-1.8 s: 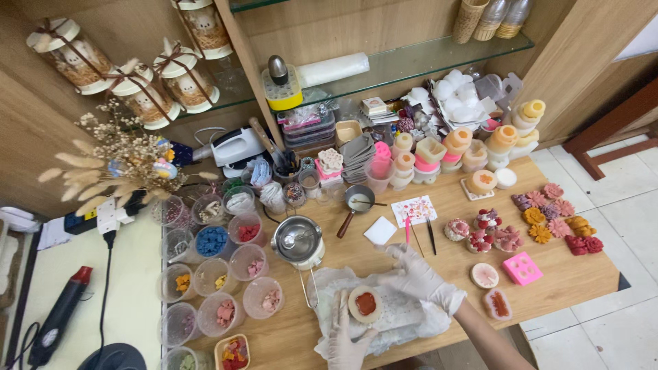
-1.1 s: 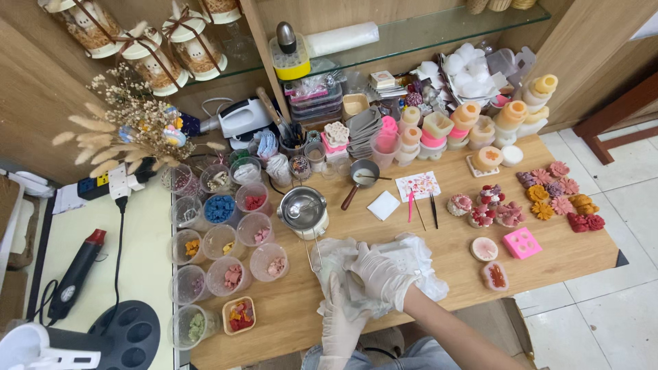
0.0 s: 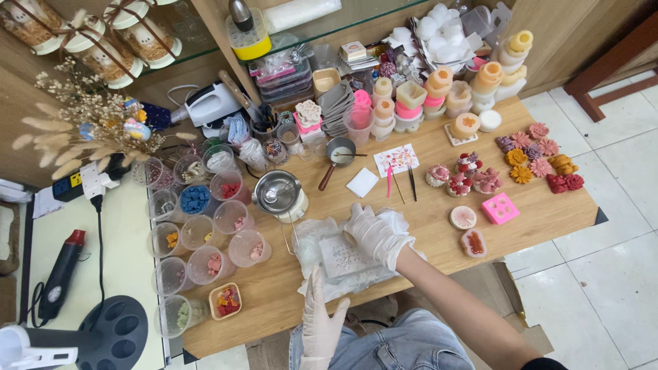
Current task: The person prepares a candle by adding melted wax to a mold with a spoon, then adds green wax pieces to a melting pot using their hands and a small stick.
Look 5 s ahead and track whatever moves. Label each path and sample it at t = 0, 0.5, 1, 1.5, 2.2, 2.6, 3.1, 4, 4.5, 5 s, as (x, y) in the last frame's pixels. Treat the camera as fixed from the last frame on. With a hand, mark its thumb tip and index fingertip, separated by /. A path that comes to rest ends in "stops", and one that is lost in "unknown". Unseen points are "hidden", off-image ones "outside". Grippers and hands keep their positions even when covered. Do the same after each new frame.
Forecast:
round silicone mold with red wax: (351, 235) (392, 217) (460, 214) (510, 225) (514, 231) (511, 229) (511, 228) (508, 227) (513, 230) (508, 233)
left hand: (346, 300)/(316, 270) (355, 295)/(326, 260) (349, 298)/(325, 260) (342, 277)/(325, 244) (347, 286)/(328, 250) (349, 292)/(329, 255) (354, 293)/(334, 257) (361, 295)/(342, 257) (362, 295)/(342, 255) (347, 293)/(325, 255)
right hand: (353, 236)/(348, 231) (396, 220)/(385, 213) (466, 222)/(455, 205) (510, 233)/(503, 220) (515, 235)/(511, 229) (510, 231)/(508, 220) (507, 233)/(510, 219) (496, 236)/(506, 229) (489, 240)/(529, 218) (553, 256)/(605, 231)

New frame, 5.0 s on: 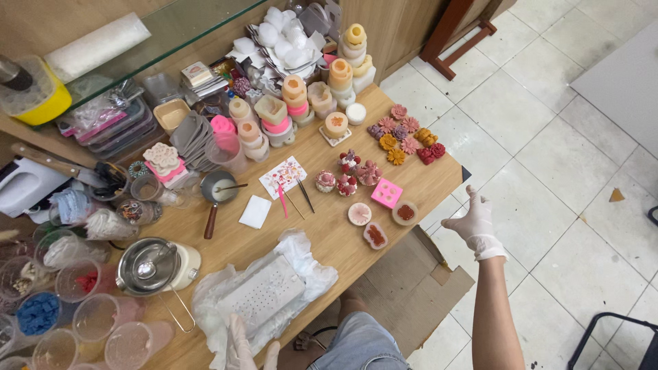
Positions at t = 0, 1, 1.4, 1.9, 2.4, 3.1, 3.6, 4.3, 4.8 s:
clear plastic cup of green wax pieces: hidden outside outside outside outside outside outside (210, 353) outside
left hand: (273, 345)/(232, 318) outside outside outside outside outside outside (192, 358)/(208, 342) outside
right hand: (441, 224)/(470, 187) (259, 275)/(247, 247) (239, 273)/(224, 250) (221, 270)/(209, 249) (167, 331)/(151, 309) outside outside outside/(171, 367) outside

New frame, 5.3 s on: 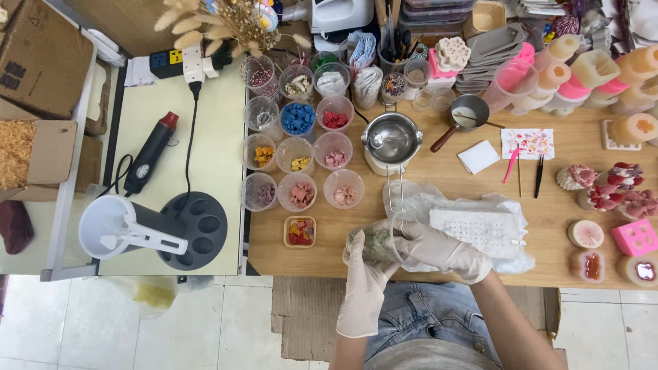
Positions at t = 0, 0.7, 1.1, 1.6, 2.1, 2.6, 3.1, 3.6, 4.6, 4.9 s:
clear plastic cup of green wax pieces: (377, 244) (395, 246) (398, 222) (382, 214) (356, 233) (351, 236) (355, 235) (366, 239) (372, 242) (377, 240)
small bunch of green wax pieces: hidden hidden (406, 216) (408, 123) (397, 138) (390, 144) (385, 153) stops
left hand: (359, 235)/(367, 231) (368, 239)/(383, 248) (372, 224)/(393, 220) (359, 219)/(377, 214) (334, 236)/(353, 224) (334, 236)/(348, 223) (333, 228)/(353, 218) (328, 232)/(350, 221) (338, 227)/(354, 225) (338, 227)/(366, 231)
right hand: (389, 243)/(380, 232) (384, 262)/(389, 255) (399, 230)/(392, 216) (398, 131)/(399, 130) (403, 151)/(398, 138) (403, 144)/(394, 136) (381, 150)/(378, 144) (359, 247)/(348, 239) (384, 264)/(364, 253) (377, 255)/(368, 243)

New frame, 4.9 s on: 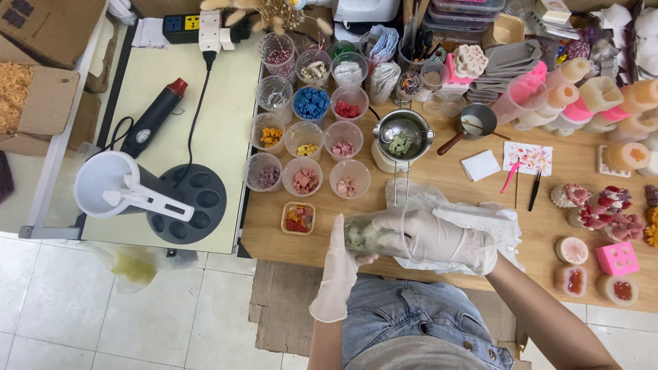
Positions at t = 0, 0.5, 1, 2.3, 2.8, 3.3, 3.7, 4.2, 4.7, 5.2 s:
clear plastic cup of green wax pieces: (374, 234) (362, 227) (352, 229) (304, 267) (320, 253) (341, 226) (354, 212) (374, 255) (377, 254) (339, 244)
handful of green wax chunks: (368, 236) (386, 212) (420, 131) (404, 137) (396, 140) stops
left hand: (337, 217)/(363, 225) (345, 214)/(362, 205) (342, 220)/(352, 209) (295, 237)/(321, 227) (314, 232)/(336, 224) (313, 217)/(333, 210) (311, 217)/(330, 212) (343, 233)/(353, 245) (345, 234)/(360, 243) (328, 242)/(340, 239)
right hand: (380, 247)/(371, 234) (393, 214)/(379, 204) (434, 119)/(418, 117) (412, 148)/(408, 136) (414, 133)/(413, 127) (373, 201)/(368, 198) (360, 218)/(369, 196) (379, 271)/(356, 243) (374, 270)/(374, 264) (416, 131)/(413, 128)

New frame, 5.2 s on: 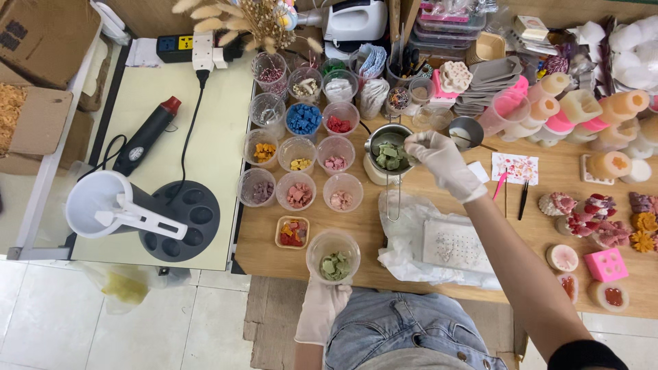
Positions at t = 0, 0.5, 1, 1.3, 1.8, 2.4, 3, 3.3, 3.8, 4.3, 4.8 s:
clear plastic cup of green wax pieces: (333, 259) (314, 285) (260, 281) (261, 282) (254, 238) (252, 227) stops
left hand: (322, 258)/(335, 254) (290, 259)/(323, 256) (246, 264)/(273, 255) (253, 267)/(270, 259) (236, 233)/(250, 227) (240, 231)/(246, 220) (247, 268)/(263, 266) (240, 278)/(239, 279) (329, 213)/(324, 206) (356, 190)/(343, 190) (359, 187)/(345, 190)
right hand: (406, 147)/(403, 144) (398, 151)/(397, 145) (413, 188)/(416, 184) (395, 182)/(405, 179) (404, 183)/(413, 179) (424, 159)/(430, 155) (394, 147)/(397, 144) (450, 133)/(453, 130) (528, 184)/(528, 187) (501, 200)/(505, 204) (490, 193)/(498, 199)

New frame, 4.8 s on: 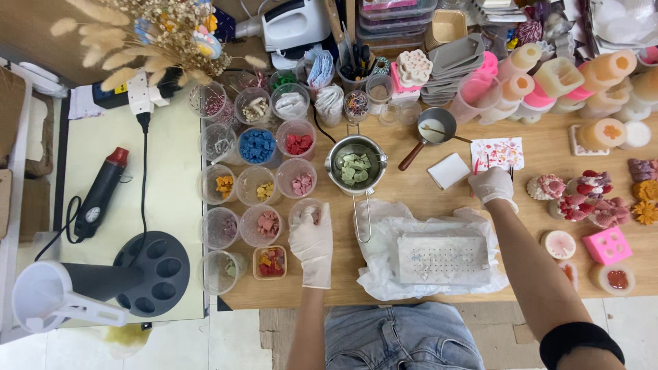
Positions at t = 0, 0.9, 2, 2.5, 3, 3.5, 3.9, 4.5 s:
clear plastic cup of green wax pieces: (223, 270) (224, 264) (234, 260) (232, 272) (248, 283) (261, 273) stops
small pink stick: (476, 171) (354, 187) (213, 274) (228, 270) (236, 279) (250, 268) (254, 272) (254, 274)
left hand: (324, 208)/(311, 213) (232, 267)/(184, 267) (232, 280)/(195, 264) (230, 294)/(191, 272) (237, 312)/(206, 282) (256, 295)/(224, 270) (257, 291)/(224, 267) (256, 289)/(225, 267)
right hand: (472, 178)/(482, 183) (384, 175)/(376, 172) (235, 260)/(230, 254) (249, 256)/(246, 250) (258, 269)/(251, 265) (268, 259)/(263, 256) stops

